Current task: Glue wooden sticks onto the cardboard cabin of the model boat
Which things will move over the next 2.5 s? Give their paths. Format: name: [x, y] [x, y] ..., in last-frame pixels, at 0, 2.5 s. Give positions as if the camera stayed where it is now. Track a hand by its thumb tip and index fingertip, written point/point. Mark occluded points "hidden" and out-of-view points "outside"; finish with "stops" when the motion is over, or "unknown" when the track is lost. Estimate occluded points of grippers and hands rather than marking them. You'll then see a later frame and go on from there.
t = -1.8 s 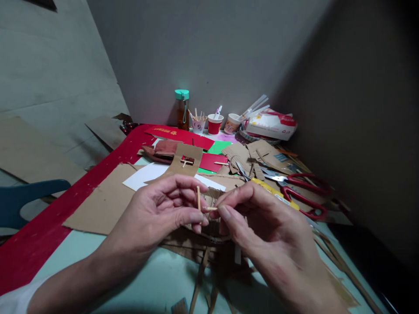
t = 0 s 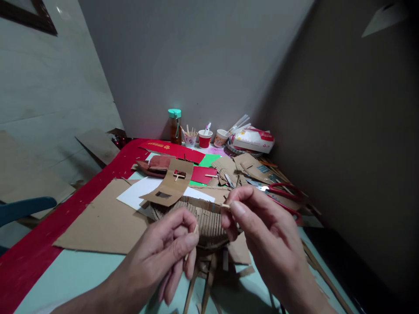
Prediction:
long wooden stick: [195, 231] [191, 215]
left hand: [206, 229]/[196, 247] [188, 222]/[185, 227]
right hand: [229, 198]/[226, 211] [241, 194]/[240, 203]

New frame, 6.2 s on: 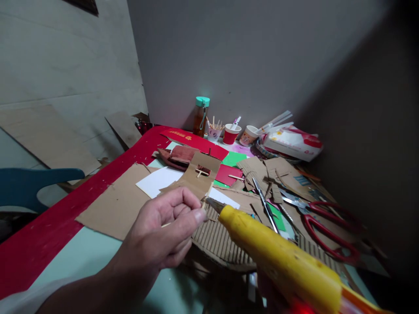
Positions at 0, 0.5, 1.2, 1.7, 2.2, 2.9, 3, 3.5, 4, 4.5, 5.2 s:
long wooden stick: [202, 206] [204, 193] [215, 218] [209, 216] [218, 222] [232, 225] [231, 227] [237, 239] [239, 243] stops
short wooden stick: hidden hidden hidden hidden hidden hidden [276, 257] [254, 246] [250, 251] [250, 249] [246, 249]
yellow hot glue gun: hidden [320, 232] [296, 224] [324, 254] stops
left hand: [217, 209]/[198, 219] [213, 205]/[195, 210] [221, 229]/[209, 235] [213, 226]/[209, 230] [224, 233]/[220, 238] [232, 238]/[223, 252] [234, 242]/[222, 256] [250, 259]/[226, 273] [255, 263]/[226, 276] [257, 263]/[227, 277] [256, 263]/[229, 279]

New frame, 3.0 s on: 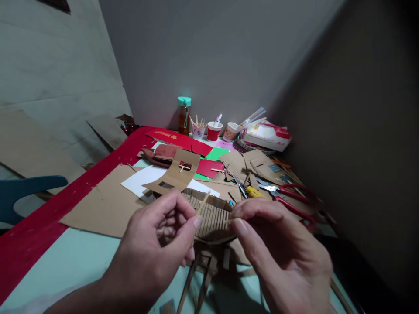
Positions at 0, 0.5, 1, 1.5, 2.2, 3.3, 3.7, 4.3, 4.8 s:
long wooden stick: [202, 207] [204, 214] [206, 217] stops
short wooden stick: [230, 222] [217, 217] [212, 220] stops
left hand: [204, 218]/[193, 229] [212, 226]/[195, 241] [216, 229]/[196, 244] [217, 229]/[197, 244] [216, 229]/[198, 246] [219, 233]/[197, 248] [215, 230]/[196, 247] [217, 231]/[197, 250] [215, 234]/[197, 249]
right hand: [224, 222]/[221, 224] [224, 222]/[225, 221] [218, 228]/[222, 230] [218, 224]/[224, 227] [221, 223]/[224, 232] [219, 225]/[223, 234] [221, 222]/[224, 231] stops

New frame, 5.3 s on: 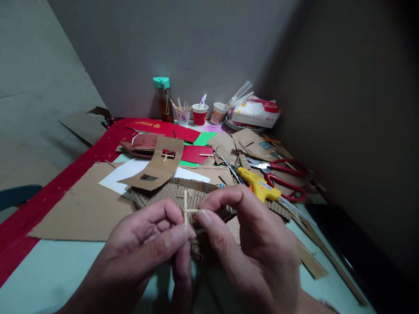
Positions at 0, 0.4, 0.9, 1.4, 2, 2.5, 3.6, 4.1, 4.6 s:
long wooden stick: [185, 210] [182, 202] [182, 205] [179, 212] [173, 219] [193, 207] [195, 235] [195, 233] [178, 201]
short wooden stick: [193, 211] [192, 203] [194, 204] [191, 207] [184, 209] [204, 198] [197, 228] [200, 222] [179, 190]
left hand: [198, 223]/[181, 241] [192, 214]/[185, 225] [199, 216]/[193, 221] [202, 219]/[198, 234] [201, 222]/[196, 242] [191, 213]/[184, 219] [186, 216]/[176, 237] [185, 212]/[179, 233] [167, 189]/[168, 203]
right hand: [203, 209]/[204, 217] [195, 213]/[199, 206] [189, 214]/[189, 215] [183, 215]/[185, 228] [182, 223]/[179, 234] [203, 211]/[204, 228] [198, 213]/[198, 227] [207, 207]/[202, 201] [273, 207]/[276, 212]

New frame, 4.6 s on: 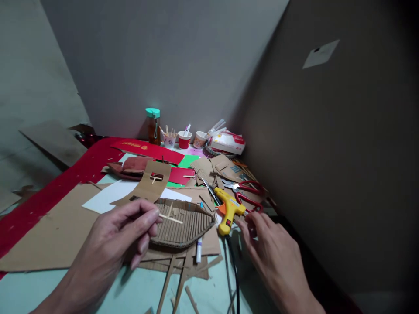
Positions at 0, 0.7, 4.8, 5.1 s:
long wooden stick: [169, 218] hidden [157, 208] [157, 208]
short wooden stick: [170, 209] hidden [158, 201] [158, 201]
left hand: [162, 209]/[160, 220] [151, 197]/[147, 211] [152, 203]/[143, 212] [152, 202]/[142, 213]
right hand: [239, 220]/[243, 225] [228, 213]/[230, 211] unknown

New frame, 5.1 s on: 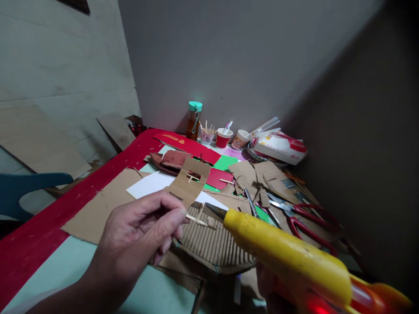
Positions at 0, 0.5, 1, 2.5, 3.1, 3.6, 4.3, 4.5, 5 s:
long wooden stick: [199, 222] [197, 218] [197, 223] [211, 239] [254, 225] [251, 227] [269, 238] [279, 251] [263, 258]
short wooden stick: [200, 213] [199, 209] [198, 213] [208, 227] [251, 217] [247, 221] [264, 229] [274, 239] [256, 243]
folded cardboard cabin with windows: [189, 183] [189, 183] [189, 183] [189, 183] [189, 183] [185, 185] [208, 186] [231, 214] [249, 225]
left hand: [194, 213]/[181, 222] [185, 205]/[180, 219] [193, 211]/[181, 220] [203, 230]/[197, 230] [169, 177]/[168, 182] [182, 180]/[182, 176] [199, 168]/[186, 169] [210, 186]/[197, 183] [213, 196]/[200, 197]

